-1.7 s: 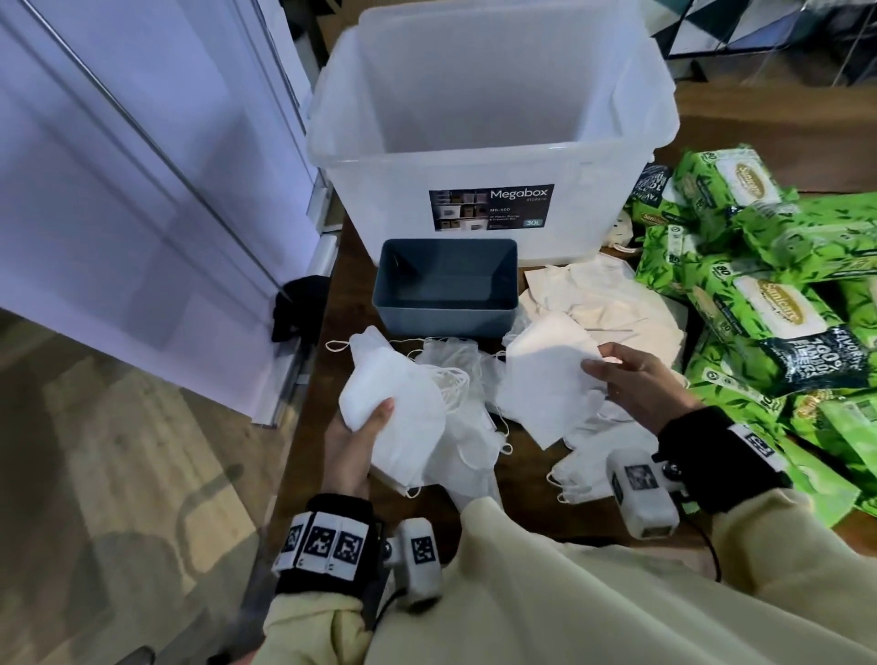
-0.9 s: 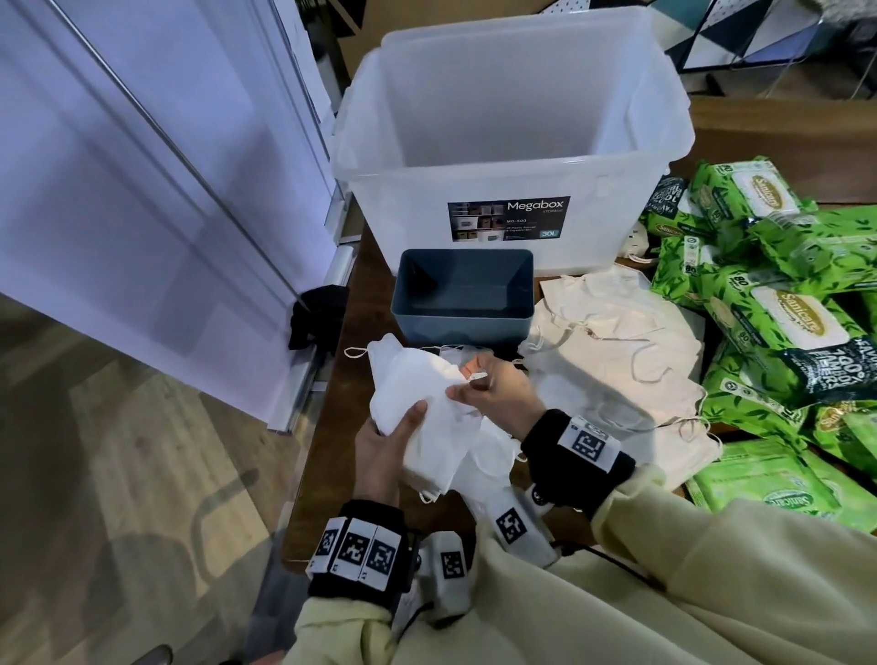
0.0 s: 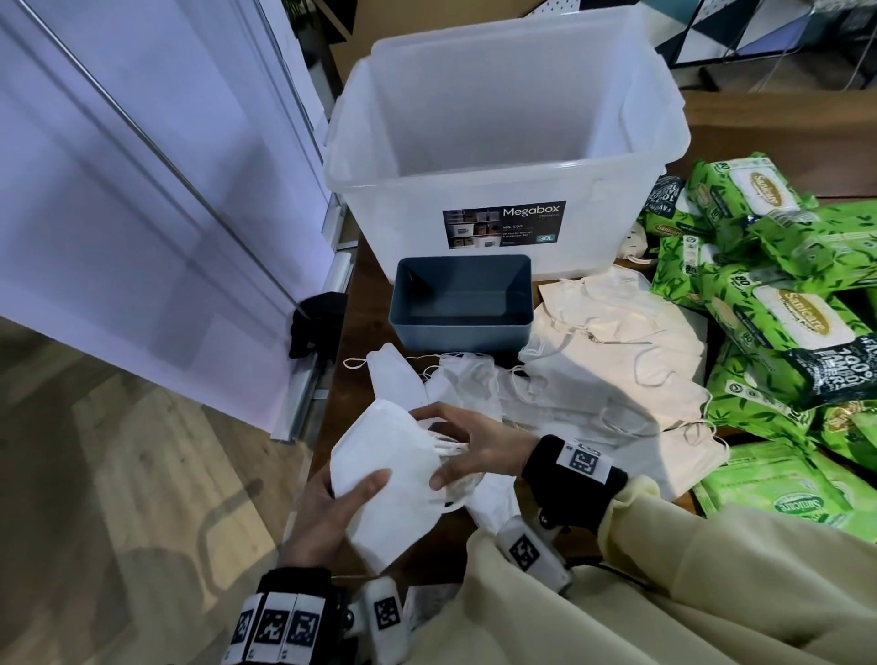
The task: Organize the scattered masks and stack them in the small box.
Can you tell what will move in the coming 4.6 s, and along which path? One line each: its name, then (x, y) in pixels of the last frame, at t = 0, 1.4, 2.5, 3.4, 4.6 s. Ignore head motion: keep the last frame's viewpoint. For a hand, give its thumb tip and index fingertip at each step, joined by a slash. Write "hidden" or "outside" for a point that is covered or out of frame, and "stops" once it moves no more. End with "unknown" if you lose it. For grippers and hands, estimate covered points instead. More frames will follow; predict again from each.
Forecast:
thick stack of white folded masks: (389, 480) (284, 453) (347, 442) (414, 459) (386, 443)
white folded mask: hidden (497, 420) (514, 403) (420, 445) (386, 443)
left hand: (401, 469)/(379, 452) (276, 444)/(271, 448) (342, 425)/(331, 428) (380, 432)/(404, 437) (399, 434)/(380, 422)
right hand: (430, 486)/(408, 422) (530, 434)/(542, 427) (531, 382)/(539, 368) (396, 385)/(409, 370) (451, 406)/(443, 362)

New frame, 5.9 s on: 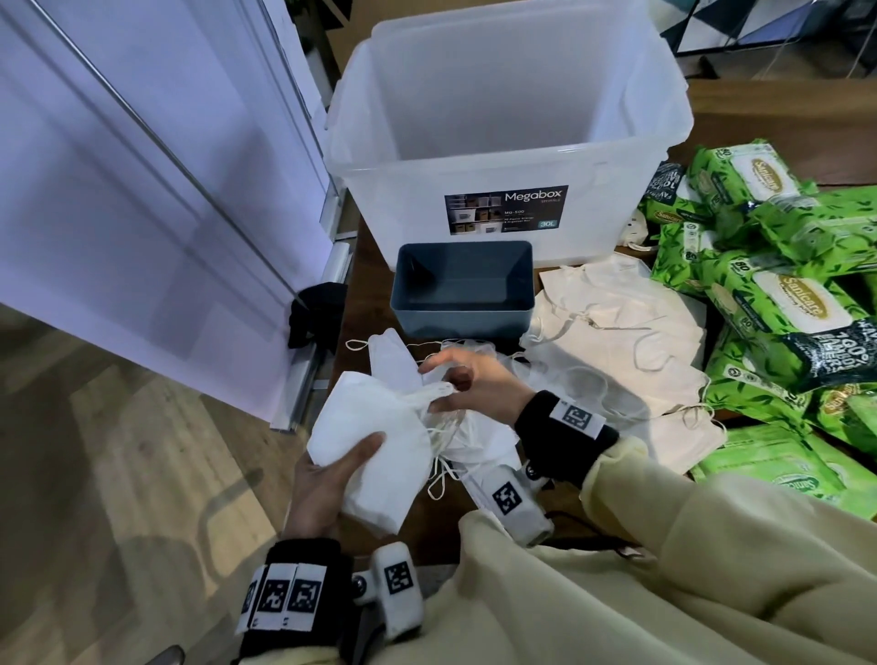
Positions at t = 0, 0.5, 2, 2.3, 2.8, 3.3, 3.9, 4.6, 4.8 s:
thick stack of white folded masks: (373, 446) (368, 445) (368, 365) (414, 309) (453, 244) (446, 264) (451, 271) (447, 265) (443, 265)
left hand: (390, 437)/(361, 425) (381, 438)/(360, 426) (378, 347)/(367, 345) (421, 293)/(408, 294) (439, 268)/(415, 254) (415, 291)/(406, 262) (413, 293)/(409, 269) (421, 299)/(404, 260) (411, 290)/(386, 251)
right hand: (425, 414)/(419, 378) (425, 426)/(413, 381) (418, 369)/(423, 343) (430, 350)/(430, 317) (481, 264)/(487, 247) (470, 294)/(495, 257) (480, 291)/(494, 262) (480, 288)/(489, 265) (479, 300)/(494, 258)

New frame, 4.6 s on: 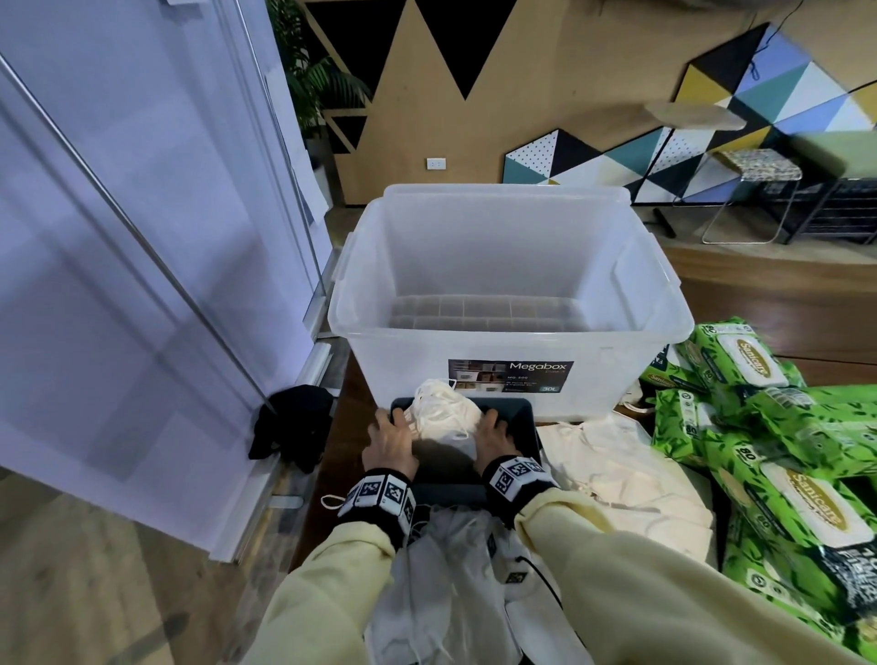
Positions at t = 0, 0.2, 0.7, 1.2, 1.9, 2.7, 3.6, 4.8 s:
small stack of white folded masks: hidden hidden hidden (465, 592) (459, 585) (330, 644) (365, 623) outside
white folded mask: hidden hidden hidden hidden hidden (491, 591) (368, 619) hidden
left hand: (413, 456)/(397, 410) (403, 451)/(380, 404) (342, 597)/(322, 585) (405, 626)/(345, 588) (459, 594)/(455, 584) (304, 646)/(310, 648) (348, 607)/(351, 614) (297, 647)/(300, 659)
right hand: (477, 448)/(486, 420) (477, 465)/(492, 416) (520, 570)/(516, 570) (485, 643)/(510, 601) (521, 551)/(516, 541) (506, 570)/(520, 563) (458, 581)/(455, 545) (481, 600)/(447, 535)

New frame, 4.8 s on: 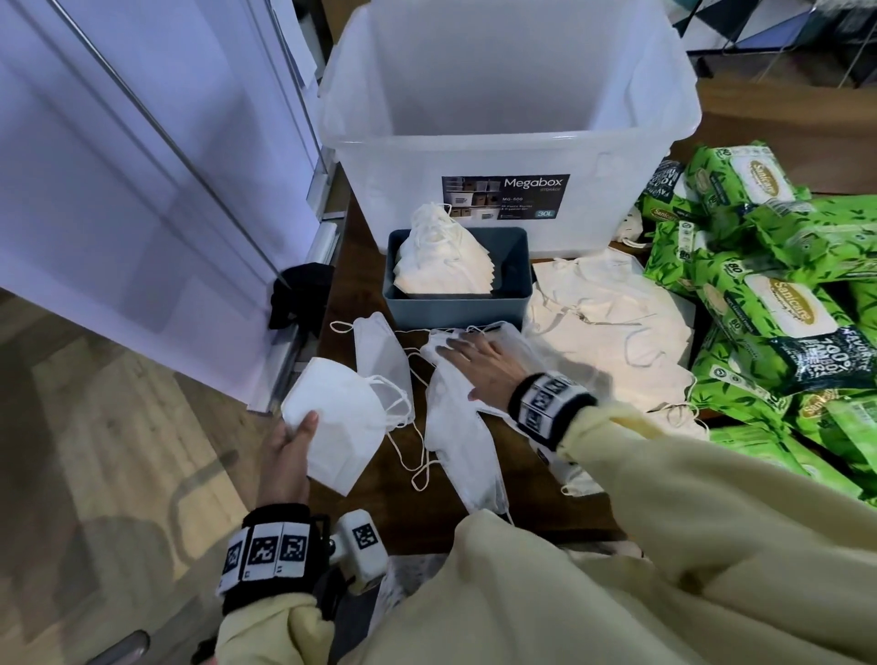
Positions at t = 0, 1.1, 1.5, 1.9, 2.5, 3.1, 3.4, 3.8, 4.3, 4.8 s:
small stack of white folded masks: (336, 422) (412, 393) (264, 426) (260, 434) (322, 403) (346, 397) (342, 396) (326, 400) (336, 392) (346, 391)
white folded mask: (480, 362) (420, 381) hidden hidden hidden hidden hidden hidden hidden hidden
long white masks: hidden hidden hidden hidden hidden (587, 379) (558, 374) (541, 329) (477, 431) (484, 436)
left hand: (315, 409)/(318, 417) (389, 361)/(397, 362) (245, 416)/(250, 411) (237, 427)/(245, 419) (300, 389)/(301, 388) (329, 381)/(331, 386) (326, 379)/(328, 379) (308, 385)/(306, 379) (318, 378)/(321, 376) (330, 375)/(332, 375)
right hand: (471, 393)/(442, 344) (393, 330)/(402, 316) (493, 351)/(484, 341) (471, 403)/(430, 390) (531, 413)/(559, 366) (515, 420)/(525, 393) (569, 423)/(574, 406) (628, 353)/(624, 338) (490, 496)/(492, 438) (618, 379)/(619, 348)

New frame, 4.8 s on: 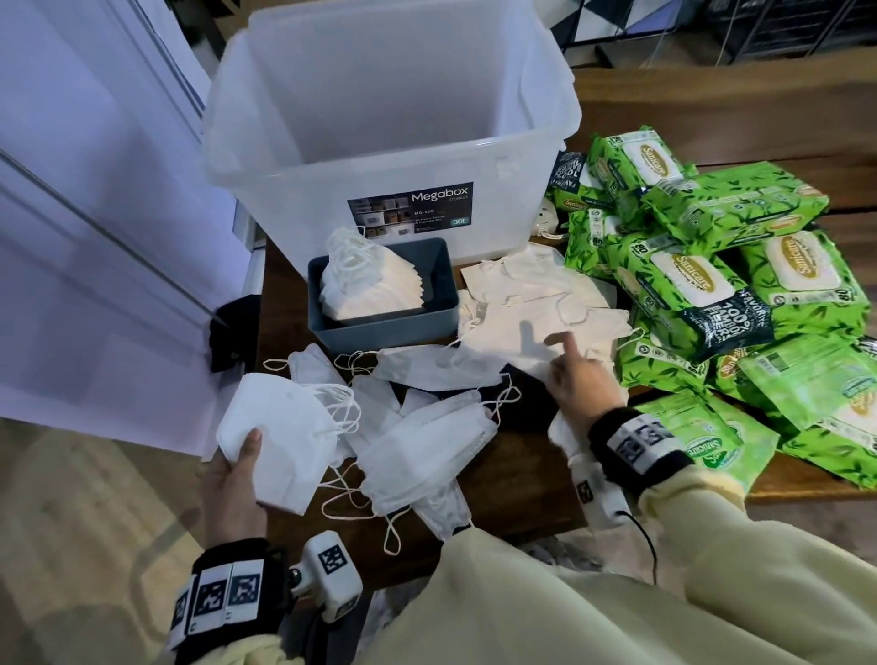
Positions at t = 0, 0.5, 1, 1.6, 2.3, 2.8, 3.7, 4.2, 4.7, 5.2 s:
small stack of white folded masks: (279, 439) (306, 426) (370, 407) (396, 376) (378, 382) (396, 380) (362, 397) (366, 391) (414, 380) (429, 395)
white folded mask: (518, 340) (511, 359) (490, 368) (397, 373) hidden hidden hidden hidden hidden hidden
white folded mask: hidden hidden hidden (547, 336) (547, 336) (547, 336) (555, 321) (564, 320) (542, 328) (435, 389)
left hand: (258, 426)/(261, 425) (284, 415)/(276, 400) (351, 393)/(351, 383) (340, 385)/(379, 407) (338, 369)/(349, 366) (372, 368)/(369, 358) (339, 386)/(339, 373) (349, 379)/(354, 370) (389, 366)/(383, 352) (403, 366)/(406, 362)
right hand: (552, 373)/(548, 342) (532, 342)/(539, 323) (496, 359)/(507, 352) (367, 404)/(374, 408) (418, 389)/(432, 425) (413, 391)/(403, 380) (566, 384)/(574, 353) (582, 280)/(582, 284) (557, 284)/(558, 286) (447, 330)/(445, 332)

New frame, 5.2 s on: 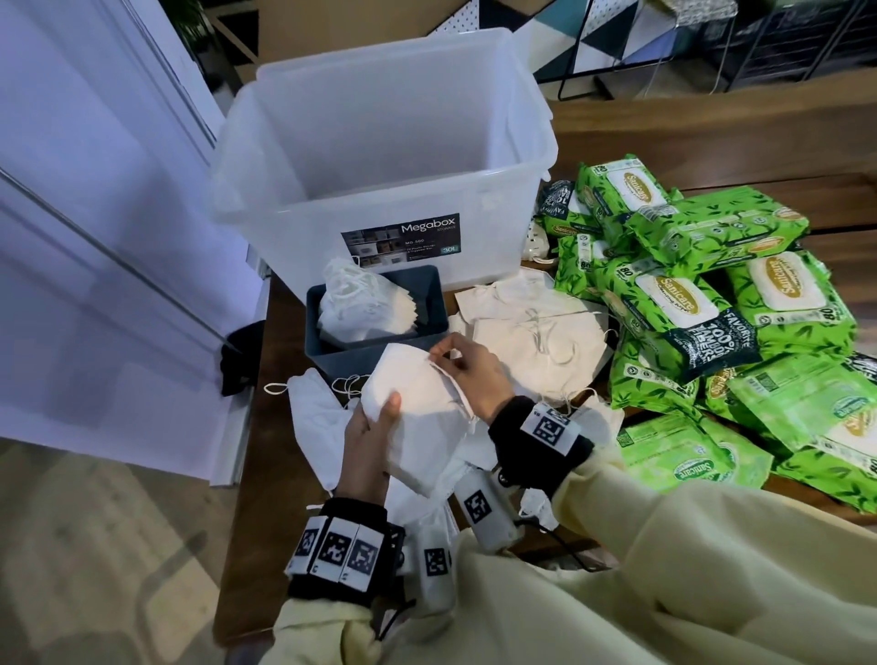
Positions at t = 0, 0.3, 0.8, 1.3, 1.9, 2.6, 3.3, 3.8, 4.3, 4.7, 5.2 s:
small stack of white folded masks: (415, 417) (387, 415) (356, 425) (375, 418) (394, 426) (372, 424) (357, 427) (340, 445) (274, 468) (296, 442) (327, 419)
white folded mask: (415, 411) (387, 412) hidden hidden hidden hidden hidden hidden hidden hidden hidden
white folded mask: (528, 357) (528, 357) (514, 350) (525, 358) (395, 423) (372, 422) hidden hidden hidden hidden hidden
long white mask: hidden hidden hidden hidden hidden hidden hidden (488, 367) (494, 372) (460, 429) (482, 436)
left hand: (390, 389)/(394, 386) (375, 405)/(363, 393) (344, 411)/(339, 397) (361, 404)/(355, 390) (349, 396)/(368, 394) (369, 411)/(355, 391) (355, 413)/(343, 404) (328, 426)/(333, 425) (251, 450)/(261, 450) (279, 421)/(282, 423) (313, 399)/(318, 396)
right hand: (432, 354)/(431, 356) (408, 384)/(421, 373) (497, 352)/(503, 304) (517, 330)/(531, 320) (389, 373)/(408, 353) (397, 419)/(389, 347) (427, 402)/(437, 397) (461, 390)/(461, 369) (527, 369)/(522, 343) (474, 438)/(472, 406) (565, 361)/(580, 325)

